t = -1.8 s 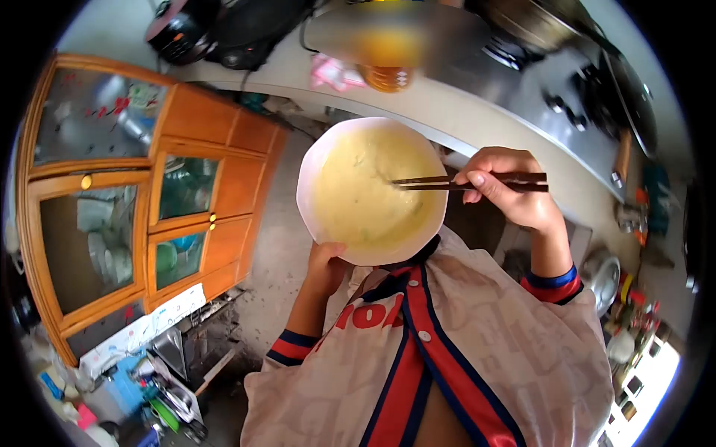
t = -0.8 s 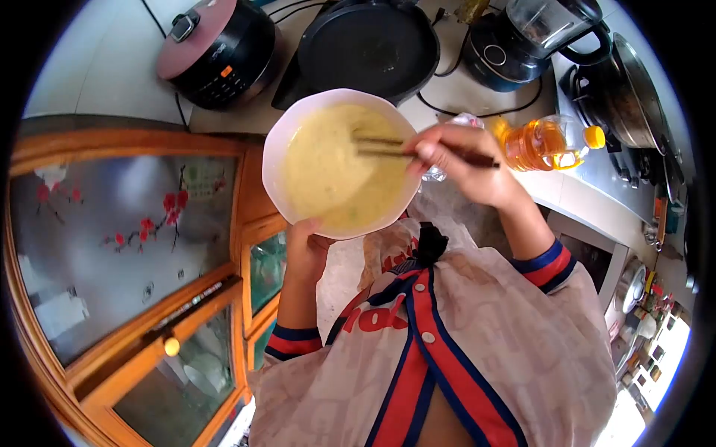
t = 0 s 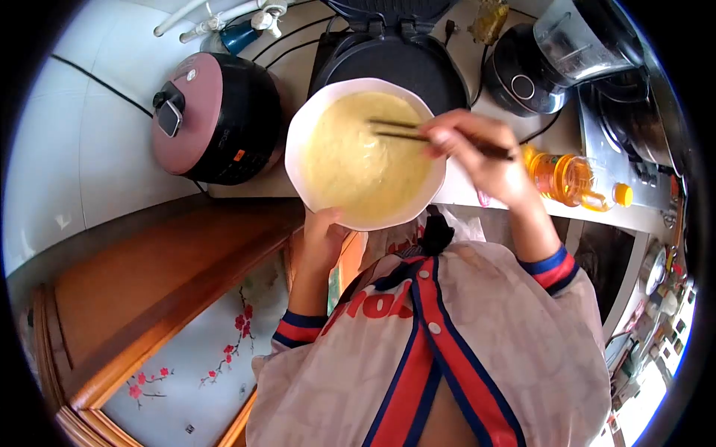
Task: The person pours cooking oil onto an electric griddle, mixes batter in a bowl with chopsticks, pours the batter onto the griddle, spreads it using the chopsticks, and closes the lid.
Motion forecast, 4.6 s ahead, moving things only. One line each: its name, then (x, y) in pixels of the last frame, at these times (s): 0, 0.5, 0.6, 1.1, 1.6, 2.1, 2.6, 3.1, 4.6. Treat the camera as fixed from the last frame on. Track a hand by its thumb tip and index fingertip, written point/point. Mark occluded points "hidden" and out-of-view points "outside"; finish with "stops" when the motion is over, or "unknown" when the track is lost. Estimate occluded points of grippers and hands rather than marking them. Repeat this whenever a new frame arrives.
white faceted bowl: (366, 154) (367, 148) (365, 147) (359, 139) (359, 129) (355, 127) (347, 125) (350, 125) (320, 120)
pair of dark wooden chopsticks: (442, 140) (471, 142) (453, 166) (466, 170) (473, 158) (503, 137) (503, 146) (487, 168) (490, 128)
left hand: (333, 208)/(343, 180) (330, 196)/(341, 169) (328, 195)/(336, 168) (329, 180)/(334, 162) (333, 164)/(326, 149) (331, 163)/(318, 148) (324, 164)/(309, 146) (327, 165)/(313, 148) (282, 176)/(293, 150)
right hand: (440, 135)/(430, 132) (467, 140)/(460, 146) (448, 168)/(443, 165) (473, 173)/(465, 165) (481, 161)/(471, 153) (520, 140)/(507, 138) (516, 151)/(506, 147) (488, 170)/(487, 166) (524, 135)/(502, 129)

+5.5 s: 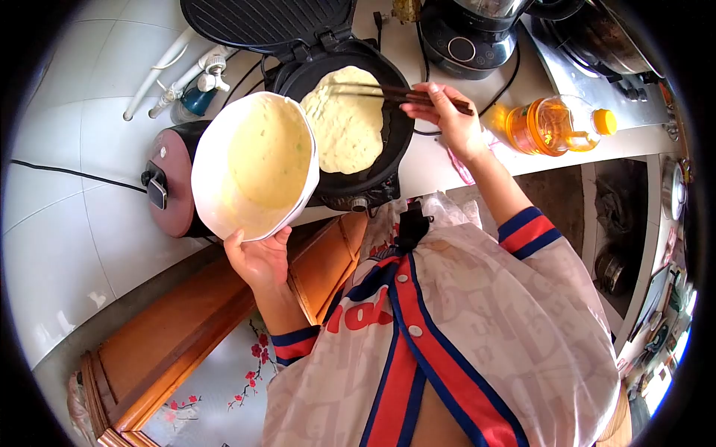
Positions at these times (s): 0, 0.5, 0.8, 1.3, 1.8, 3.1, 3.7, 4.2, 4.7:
white faceted bowl: (259, 164) (259, 163) (265, 161) (268, 162) (261, 166) (283, 159) (291, 153) (289, 156) (284, 159)
pair of dark wooden chopsticks: (403, 95) (434, 127) (425, 137) (440, 105) (429, 97) (427, 124) (419, 116) (391, 148) (398, 140)
right hand: (431, 86)/(413, 91) (469, 111)/(450, 117) (464, 116)/(444, 125) (482, 99)/(461, 102) (467, 86)/(446, 92) (461, 127)/(442, 124) (444, 122)/(427, 114) (402, 160)/(395, 152) (412, 158)/(403, 149)

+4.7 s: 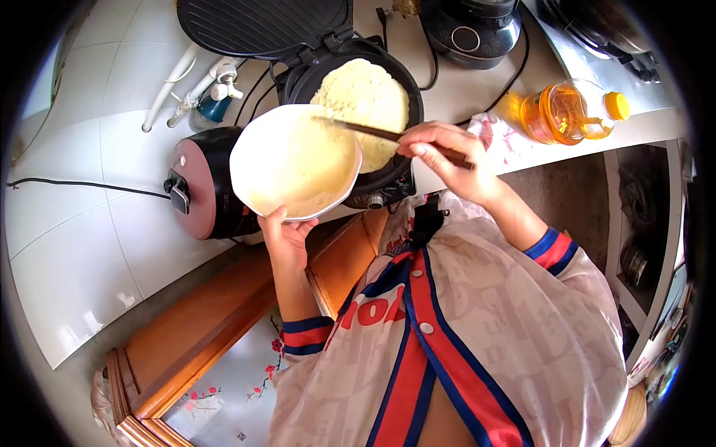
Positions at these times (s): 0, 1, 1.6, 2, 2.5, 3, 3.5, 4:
white faceted bowl: (295, 163) (296, 167) (267, 177) (267, 175) (267, 172) (265, 172) (268, 168) hidden
pair of dark wooden chopsticks: (399, 139) (398, 126) (414, 119) (405, 85) (380, 142) (404, 107) (395, 117) (446, 121)
left hand: (279, 206)/(278, 192) (276, 217)/(284, 193) (248, 235)/(257, 209) unknown
right hand: (414, 157)/(405, 148) (420, 136)/(408, 134) (448, 97)/(438, 104) (432, 77)/(421, 80) (397, 134)/(387, 135) (435, 101)/(420, 102) (425, 104)/(414, 107) (478, 95)/(466, 104)

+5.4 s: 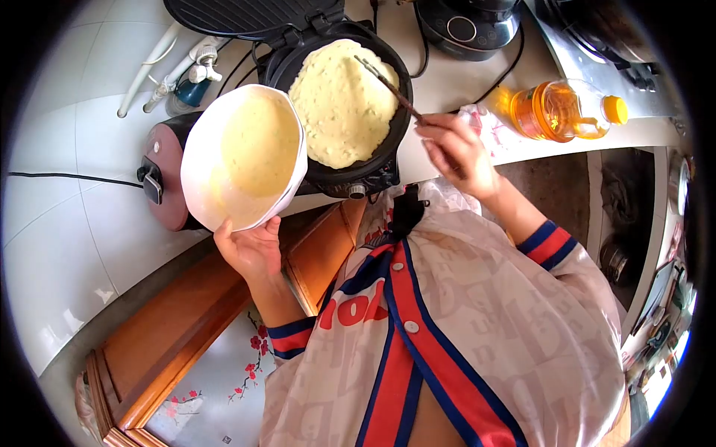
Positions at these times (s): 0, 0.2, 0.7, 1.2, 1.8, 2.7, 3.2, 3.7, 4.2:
pair of dark wooden chopsticks: (403, 102) (388, 133) (360, 150) (373, 72) (377, 79) (349, 122) (363, 142) (405, 90) (424, 84)
right hand: (430, 143)/(424, 131) (413, 179)/(398, 159) (384, 161)/(375, 160) (400, 60)/(386, 63) (396, 89)/(388, 86) (366, 140)/(360, 135) (382, 155)/(375, 152) (434, 99)/(420, 94) (466, 87)/(447, 86)

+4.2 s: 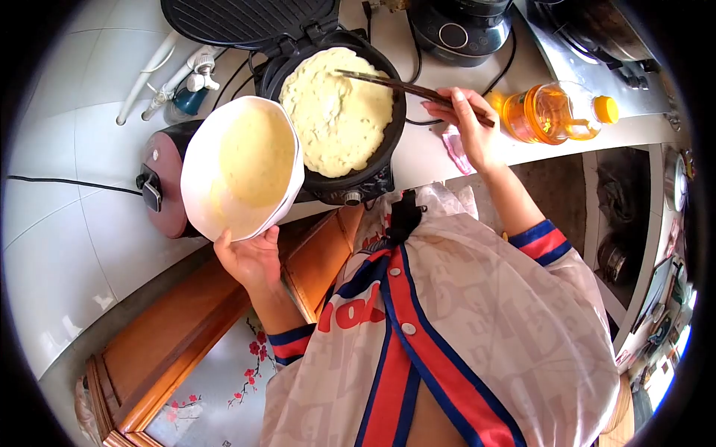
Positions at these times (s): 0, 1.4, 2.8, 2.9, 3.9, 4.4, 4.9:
pair of dark wooden chopsticks: (417, 92) (420, 108) (391, 139) (391, 120) (365, 128) (391, 88) (340, 137)
right hand: (458, 93)/(439, 93) (451, 110)/(441, 113) (430, 121)/(413, 129) (429, 113)/(412, 119) (384, 111)/(372, 120) (404, 100)/(401, 94) (349, 163)/(347, 154)

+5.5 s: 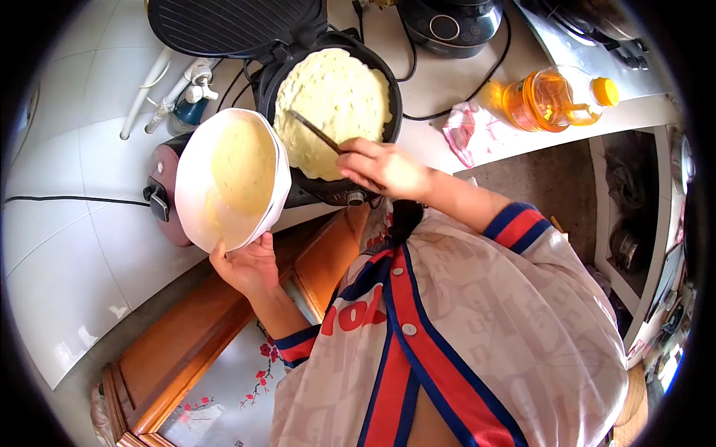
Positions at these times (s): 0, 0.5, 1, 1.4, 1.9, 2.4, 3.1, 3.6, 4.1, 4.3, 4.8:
white faceted bowl: (233, 180) (234, 181) (239, 177) (240, 173) (243, 174) (245, 172) (240, 176) (235, 180) (237, 177) stops
pair of dark wooden chopsticks: (333, 146) (331, 151) (411, 120) (387, 108) (421, 88) (407, 92) (437, 97) (408, 108) (394, 120) (409, 92) (376, 106)
left hand: (215, 241)/(223, 213) (216, 240)/(225, 212) (222, 237)/(229, 209) (221, 233)/(231, 204) (226, 235)/(235, 207) (226, 233)/(235, 204) (223, 236)/(233, 208) stops
right hand: (348, 175)/(343, 166) (341, 172)/(340, 161) (430, 142)/(425, 135) (410, 124)/(404, 120) (460, 83)/(444, 83) (439, 74)/(425, 81) (468, 72)/(455, 80) (446, 90)/(432, 96) (425, 99)/(413, 107) (452, 74)/(437, 82) (413, 81)/(400, 88)

